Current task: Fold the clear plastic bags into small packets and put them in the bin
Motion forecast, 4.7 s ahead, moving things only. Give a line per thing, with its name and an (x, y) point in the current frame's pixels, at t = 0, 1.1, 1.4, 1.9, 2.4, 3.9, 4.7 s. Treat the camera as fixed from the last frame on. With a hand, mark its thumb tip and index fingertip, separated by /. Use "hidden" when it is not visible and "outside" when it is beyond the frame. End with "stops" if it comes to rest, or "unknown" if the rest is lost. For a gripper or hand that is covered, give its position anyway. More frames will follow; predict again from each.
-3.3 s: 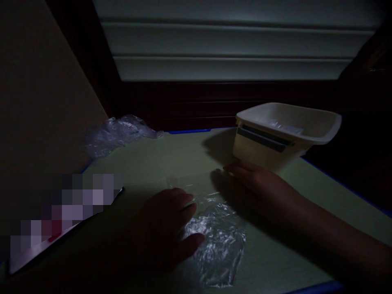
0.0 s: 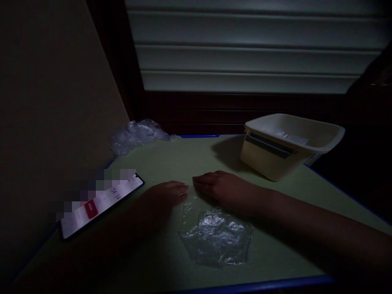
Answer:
left hand: (173, 201)/(189, 198) (185, 189)/(190, 185) (191, 193)/(190, 193) (186, 190)/(186, 195) (184, 192)/(188, 197) (178, 204)/(184, 208) (180, 202)/(189, 206)

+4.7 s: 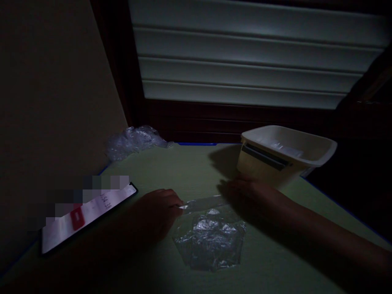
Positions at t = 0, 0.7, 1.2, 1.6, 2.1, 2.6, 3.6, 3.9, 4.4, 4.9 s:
clear plastic bag: (210, 234) (207, 231) (206, 229) (206, 229) (205, 229) (204, 226) (199, 221) (207, 218) stops
left hand: (174, 213)/(183, 218) (181, 206)/(182, 211) (179, 207)/(181, 208) (180, 207)/(185, 209) (177, 208)/(182, 219) (173, 219)/(183, 224) (172, 217)/(186, 217) (172, 217)/(187, 217) (172, 217)/(188, 216) (181, 214)/(190, 212)

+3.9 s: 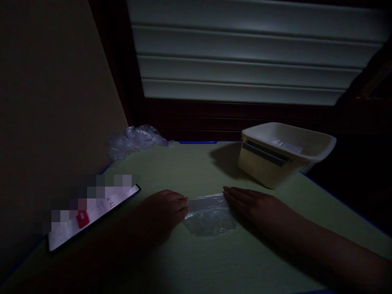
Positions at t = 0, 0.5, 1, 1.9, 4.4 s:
clear plastic bag: (209, 215) (213, 215) (211, 216) (209, 215) (212, 207)
left hand: (175, 214)/(190, 213) (175, 213)/(191, 212) (184, 211)/(193, 209) (187, 211)/(191, 210) (189, 244)/(192, 244)
right hand: (245, 206)/(223, 197) (244, 195)/(235, 196) (227, 196)/(228, 202) (229, 206)/(231, 206) (240, 217)/(227, 207)

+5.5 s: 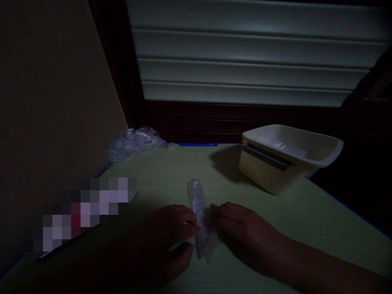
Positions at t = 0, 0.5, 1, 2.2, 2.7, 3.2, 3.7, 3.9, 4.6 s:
clear plastic bag: (200, 218) (199, 211) (200, 209) (198, 208) (198, 205) (199, 206) (198, 212) (197, 214) (200, 221)
left hand: (190, 242)/(206, 235) (192, 225)/(196, 233) (195, 233)/(196, 241) (192, 232)/(201, 230) (192, 234)/(202, 223) (189, 233)/(202, 213) (188, 218)/(196, 219) (187, 217)/(195, 218) (188, 218)/(195, 207)
right hand: (219, 230)/(212, 238) (219, 241)/(206, 232) (211, 220)/(209, 223) (210, 218)/(204, 222) (213, 221)/(196, 212) (213, 222)/(203, 220) (212, 234)/(198, 220) (210, 237)/(197, 219) (210, 223)/(208, 217)

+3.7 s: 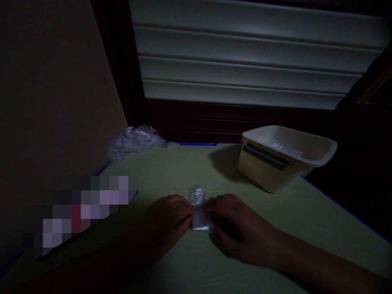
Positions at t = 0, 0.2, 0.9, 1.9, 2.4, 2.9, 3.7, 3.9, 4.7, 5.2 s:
clear plastic bag: (198, 209) (197, 211) (201, 218) (201, 233) (202, 226) (196, 220) (202, 214) (209, 207) (290, 148) (278, 154)
left hand: (189, 215)/(197, 217) (188, 214)/(196, 215) (189, 215)/(195, 205) (192, 232)/(187, 225) (198, 225)/(186, 224) (189, 208)/(190, 212) (193, 216)/(188, 217) (190, 213)/(192, 216) (184, 210)/(195, 204) (183, 211)/(195, 205)
right hand: (213, 231)/(199, 217) (211, 234)/(199, 216) (211, 220)/(209, 214) (208, 219)/(200, 214) (214, 217)/(212, 226) (207, 226)/(209, 226) (208, 213)/(208, 213) (215, 200)/(213, 205) (290, 144)/(288, 145) (276, 158)/(273, 155)

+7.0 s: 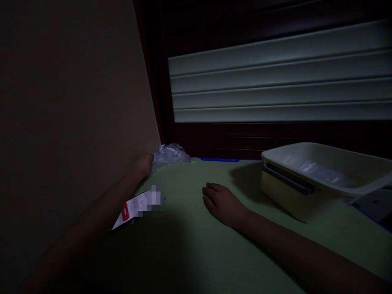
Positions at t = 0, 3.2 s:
clear plastic bag: (157, 162) (216, 228)
left hand: (157, 162)/(156, 157) (195, 197)/(195, 197)
right hand: (205, 197)/(202, 196) (226, 202)/(228, 211)

